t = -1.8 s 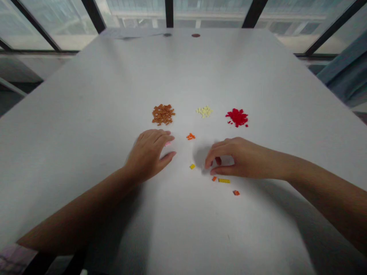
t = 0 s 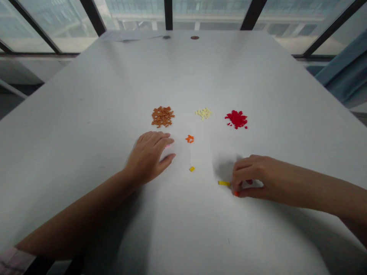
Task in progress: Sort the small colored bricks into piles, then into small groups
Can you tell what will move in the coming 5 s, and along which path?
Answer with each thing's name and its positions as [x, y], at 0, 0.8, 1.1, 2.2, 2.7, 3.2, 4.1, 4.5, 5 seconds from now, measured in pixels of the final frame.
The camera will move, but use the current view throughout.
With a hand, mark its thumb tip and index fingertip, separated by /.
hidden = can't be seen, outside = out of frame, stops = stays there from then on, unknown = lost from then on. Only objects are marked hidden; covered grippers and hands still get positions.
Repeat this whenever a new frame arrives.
small orange brick: [236, 194] [210, 150] [193, 140] hidden hidden hidden hidden hidden hidden
right hand: [236, 191]/[238, 199] [213, 150]/[210, 153] [198, 140]/[198, 141] [201, 134]/[200, 136] [201, 136]/[199, 138] [199, 135]/[197, 138] [195, 134]/[185, 137] [193, 139]/[183, 141] [193, 167]/[189, 169]

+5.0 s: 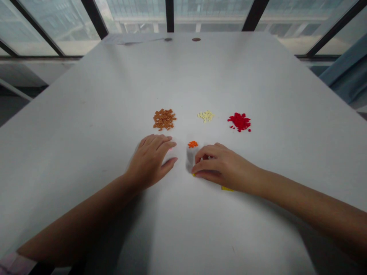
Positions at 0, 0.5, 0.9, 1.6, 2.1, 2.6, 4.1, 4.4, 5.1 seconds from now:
square yellow brick: [194, 174] [217, 145] [221, 148] [221, 148] [221, 148] [221, 148] [221, 148] hidden hidden
long yellow brick: [227, 189] [227, 189] [228, 189] [219, 150] [251, 145] [291, 140] stops
pile of red bricks: [240, 122] [240, 122] [240, 122] [240, 122] [240, 122] [238, 122] [270, 109] [274, 111] [274, 111]
right hand: [196, 173]/[192, 174] [221, 144]/[216, 145] [225, 194]/[222, 193] [221, 150]/[212, 149] [225, 150]/[219, 152] [230, 126]/[225, 118] [277, 97]/[266, 96] [229, 151]/[219, 148] [285, 137]/[276, 137]

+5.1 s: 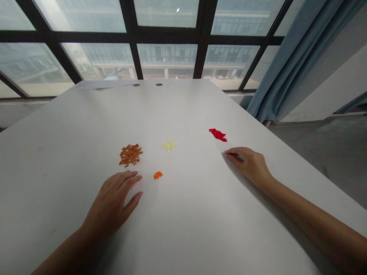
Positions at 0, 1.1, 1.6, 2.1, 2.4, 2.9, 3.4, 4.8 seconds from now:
pile of pale yellow bricks: [169, 145] [173, 143] [192, 135] stops
pile of orange bricks: [158, 175] [158, 175] [158, 175] [158, 175] [156, 177] [202, 162] hidden [205, 159]
left hand: [139, 191]/[141, 178] [139, 192]/[142, 180] [139, 192]/[143, 180] [140, 192]/[143, 180] [140, 192]/[143, 180] [139, 193]/[143, 180] [129, 184]/[131, 169] [116, 176]/[123, 172]
right hand: [228, 154]/[225, 154] [171, 142]/[164, 141] [183, 137]/[183, 130] [182, 144]/[177, 138] [150, 186]/[145, 180] [198, 164]/[190, 162] [195, 160]/[186, 152] [237, 180]/[230, 175]

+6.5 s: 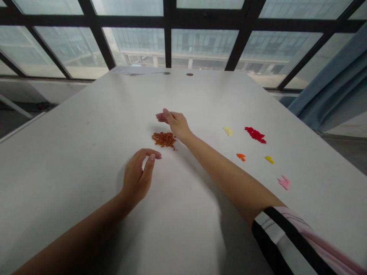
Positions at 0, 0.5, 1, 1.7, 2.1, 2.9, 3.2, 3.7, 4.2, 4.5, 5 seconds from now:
pile of brown bricks: [164, 139] [160, 140] [158, 141] [221, 184] [247, 184] [251, 185] [249, 184] [248, 186] [248, 186] [247, 187] [252, 187]
left hand: [152, 154]/[158, 159] [156, 156]/[161, 161] [155, 155]/[160, 160] [155, 157]/[160, 161] [158, 158]/[160, 162] [162, 163]/[162, 167] [162, 164]/[162, 168] [162, 164]/[163, 169] stops
right hand: [162, 109]/[153, 117] [152, 147]/[162, 122] [151, 142]/[146, 139] [211, 180]/[199, 174] [235, 177]/[225, 171] [305, 180]/[292, 180] [282, 178]/[273, 179] [288, 171]/[282, 167] [279, 181]/[276, 180] [246, 176]/[236, 175] [267, 179]/[252, 167]

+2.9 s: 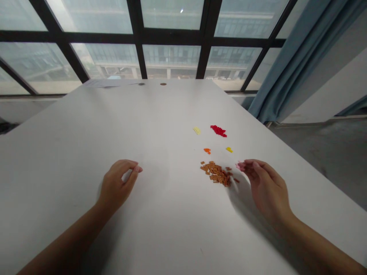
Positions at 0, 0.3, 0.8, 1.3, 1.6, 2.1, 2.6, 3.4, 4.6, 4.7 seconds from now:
left hand: [137, 167]/[139, 172] [137, 168]/[140, 172] [137, 168]/[140, 173] [137, 168]/[139, 173] [137, 168]/[139, 173] [139, 170]/[141, 174] [144, 168]/[151, 164] [151, 159]/[148, 146] stops
right hand: [250, 161]/[244, 163] [238, 163]/[232, 165] [242, 156]/[239, 154] [239, 166]/[238, 166] [211, 166]/[206, 167] [228, 166]/[218, 158] [165, 166]/[162, 153] [156, 156]/[164, 143] stops

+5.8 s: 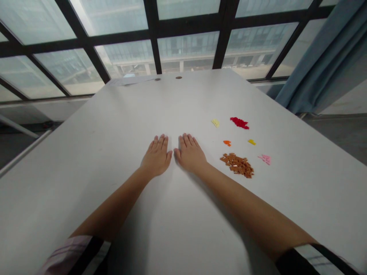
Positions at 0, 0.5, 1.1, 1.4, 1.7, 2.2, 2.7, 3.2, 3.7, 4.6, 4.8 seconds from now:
long yellow brick: [252, 142] [252, 142] [252, 142] [252, 142] [252, 142] [252, 142] [252, 142] [194, 150] [188, 149] stops
pile of red bricks: [240, 123] [240, 123] [240, 123] [240, 123] [238, 122] [213, 124] [226, 154] [208, 144] [201, 146] stops
pile of pale yellow bricks: [215, 123] [215, 123] [215, 123] [215, 123] [215, 123] [204, 126] [210, 150] [198, 145] [189, 144] stops
pile of orange bricks: [227, 143] [227, 143] [227, 143] [205, 145] [205, 145] [205, 145] [205, 145] hidden hidden hidden hidden
pile of pink bricks: [265, 159] [265, 159] [265, 159] [265, 159] [265, 159] [265, 159] [226, 163] [223, 159] [220, 155] stops
pile of brown bricks: [238, 165] [238, 165] [236, 165] [220, 174] [218, 168] [218, 168] [218, 168] [202, 157] stops
left hand: [170, 151]/[168, 138] [174, 151]/[177, 143] [175, 154]/[181, 149] [177, 155]/[183, 149] [179, 157]/[184, 152] [178, 156]/[183, 153] [177, 156]/[182, 151] stops
right hand: [176, 149]/[181, 136] [201, 134]/[193, 132] [230, 148]/[226, 142] [206, 152]/[203, 145] [232, 121]/[232, 116] [211, 130]/[203, 132] [236, 166]/[224, 149] [202, 160]/[199, 143] [208, 135]/[199, 133] [213, 131]/[201, 137] [218, 144]/[209, 140]

